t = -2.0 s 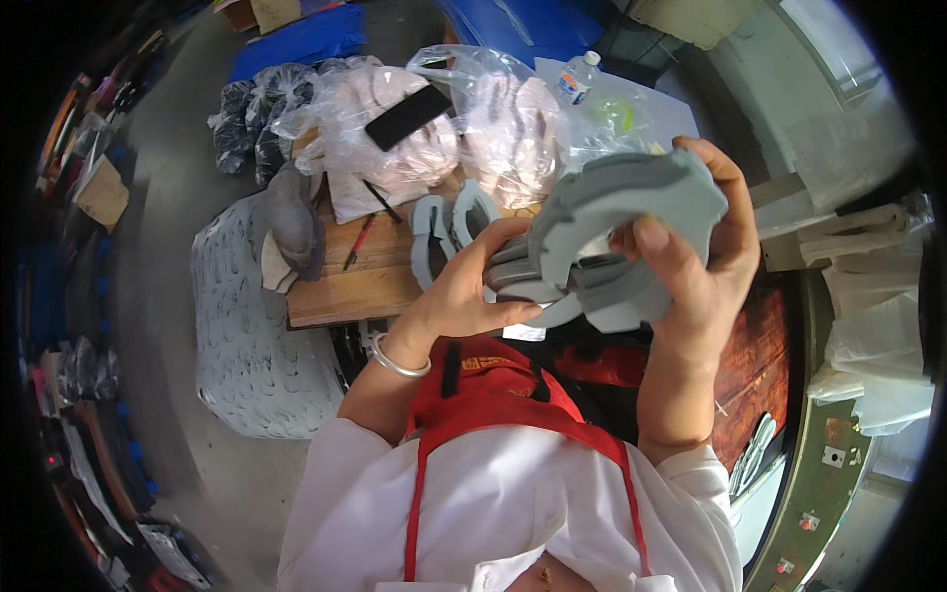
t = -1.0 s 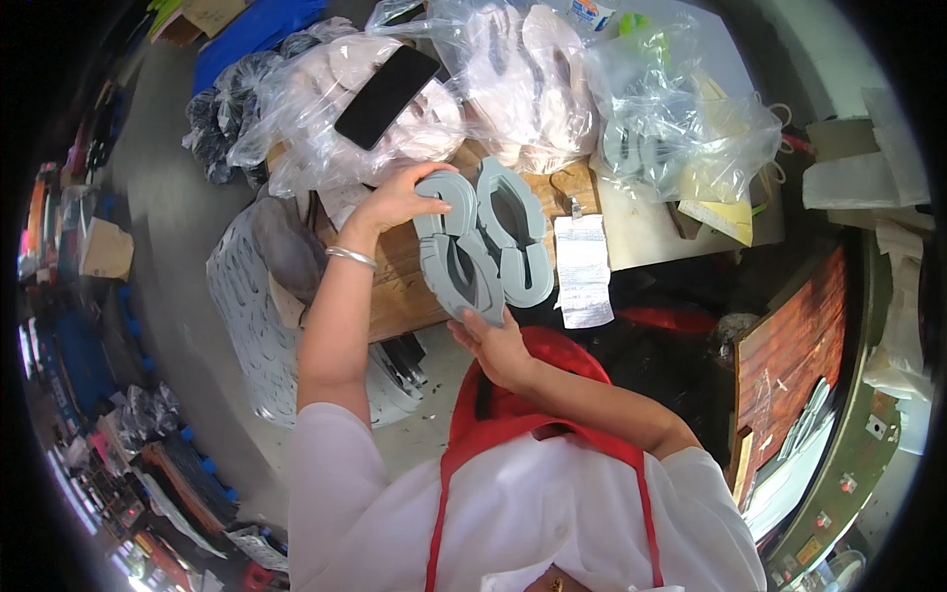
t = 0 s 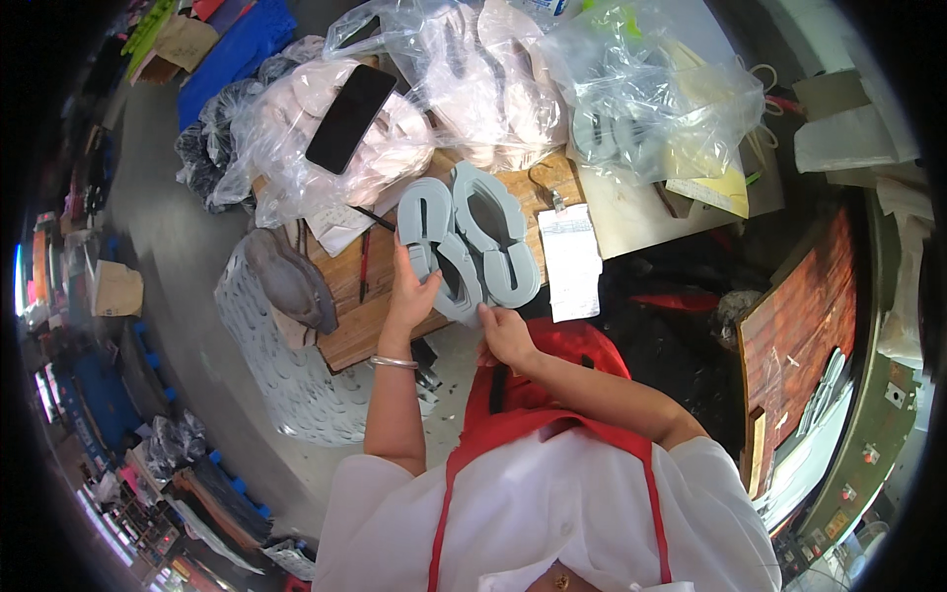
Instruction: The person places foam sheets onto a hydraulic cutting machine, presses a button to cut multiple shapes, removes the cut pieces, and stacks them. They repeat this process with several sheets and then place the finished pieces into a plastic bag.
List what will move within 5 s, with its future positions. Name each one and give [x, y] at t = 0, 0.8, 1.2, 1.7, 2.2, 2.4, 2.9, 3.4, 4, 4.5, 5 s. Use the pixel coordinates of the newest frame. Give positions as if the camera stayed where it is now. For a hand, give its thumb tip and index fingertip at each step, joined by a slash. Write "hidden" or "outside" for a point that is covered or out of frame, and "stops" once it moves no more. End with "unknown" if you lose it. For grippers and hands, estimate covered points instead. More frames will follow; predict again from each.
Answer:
stack of gray foam cutouts: [823, 389] [823, 389] [823, 389] [823, 389] [811, 386] [804, 377] [816, 392] [840, 410] [508, 230] [495, 233] [502, 240]
left hand: [436, 268]/[402, 226] [422, 179]/[418, 171] [399, 172]/[393, 170] [695, 250]/[699, 235] [813, 403]/[817, 401] [796, 402]/[802, 396] [814, 404]/[824, 402] [794, 400]/[831, 382] [532, 287]/[504, 266] [513, 300]/[478, 276] [475, 194]/[485, 187]
right hand: [478, 303]/[477, 331] [623, 343]/[620, 358] [654, 367]/[648, 376] [768, 396]/[760, 398] [782, 441]/[770, 428] [785, 440]/[774, 427] [807, 430]/[813, 422] [856, 447]/[875, 404] [486, 167]/[494, 179] [535, 174]/[540, 164] [593, 283]/[593, 273]

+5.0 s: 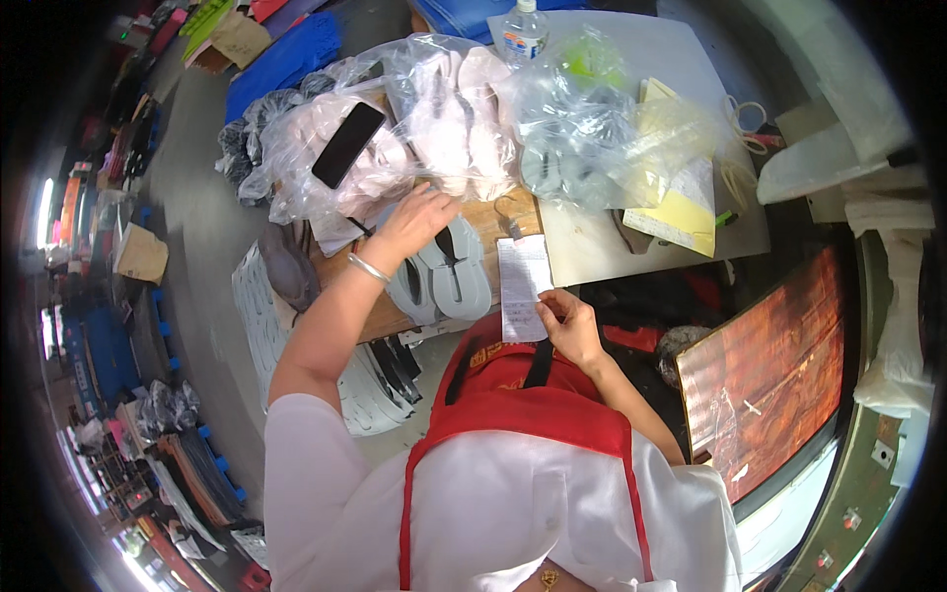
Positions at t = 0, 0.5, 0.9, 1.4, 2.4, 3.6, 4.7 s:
left hand: [441, 218]/[451, 213] [420, 227]/[431, 217] [323, 249]/[329, 222] [414, 289]/[382, 276] [418, 287]/[384, 264] [852, 128]/[855, 100] [634, 404]/[632, 397]
right hand: [539, 306]/[542, 298] [546, 310]/[547, 305] [531, 300]/[530, 296] [520, 297]/[523, 290] [468, 262]/[505, 229] [711, 400]/[706, 399] [773, 375]/[785, 353]

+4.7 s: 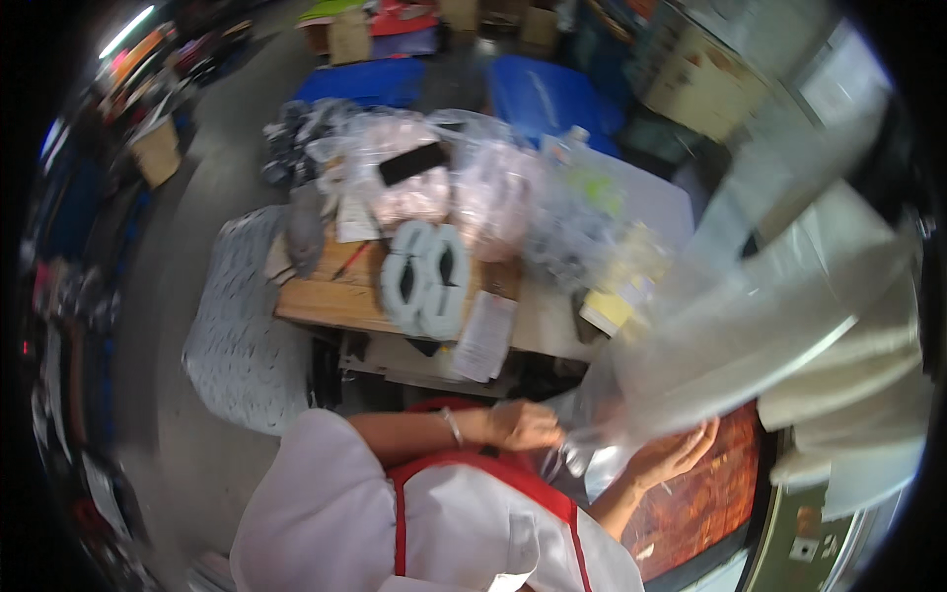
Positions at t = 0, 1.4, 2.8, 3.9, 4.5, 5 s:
clear plastic bag: [695, 363] [300, 377] [366, 311] [425, 267] [434, 298] [427, 301]
left hand: [560, 441]/[560, 434] [299, 365]/[303, 372] [280, 287]/[284, 278] [355, 250]/[357, 238] [348, 309]/[366, 302] [364, 287]/[372, 288]
right hand: [690, 424]/[701, 412] [314, 360]/[317, 344] [497, 351]/[500, 339] [512, 284]/[511, 265] [504, 321]/[504, 308] [496, 305]/[491, 299]

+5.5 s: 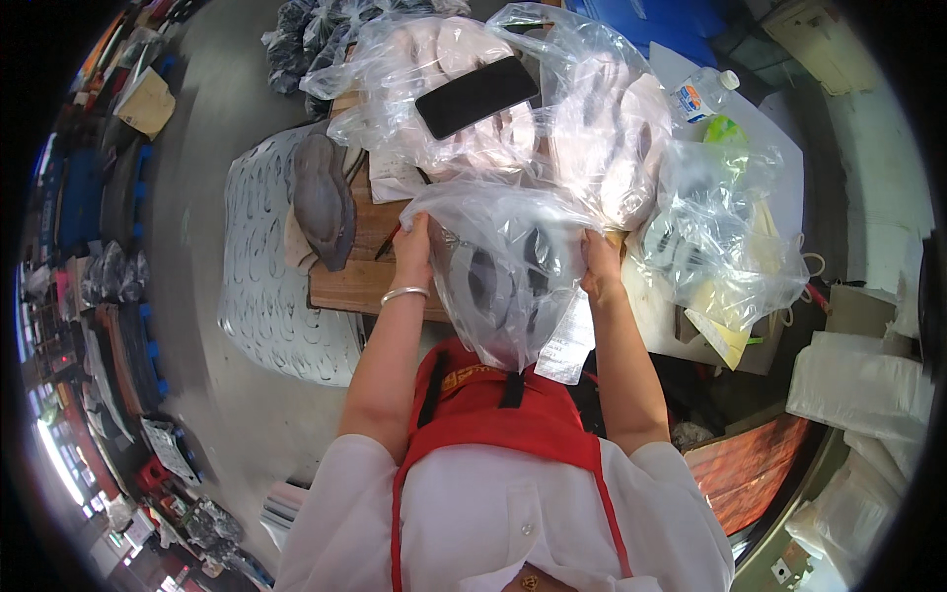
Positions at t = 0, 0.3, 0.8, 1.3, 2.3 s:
clear plastic bag: [503, 266] [506, 267] [510, 275] [537, 272] [527, 285]
left hand: [423, 210]/[428, 209] [438, 202]/[447, 201] [451, 222]/[445, 226] [480, 233]/[476, 242] [470, 227]/[489, 226]
right hand: [586, 224]/[579, 226] [580, 232]/[569, 227] [576, 248]/[571, 246] [587, 268]/[586, 266] [586, 279]/[566, 269]

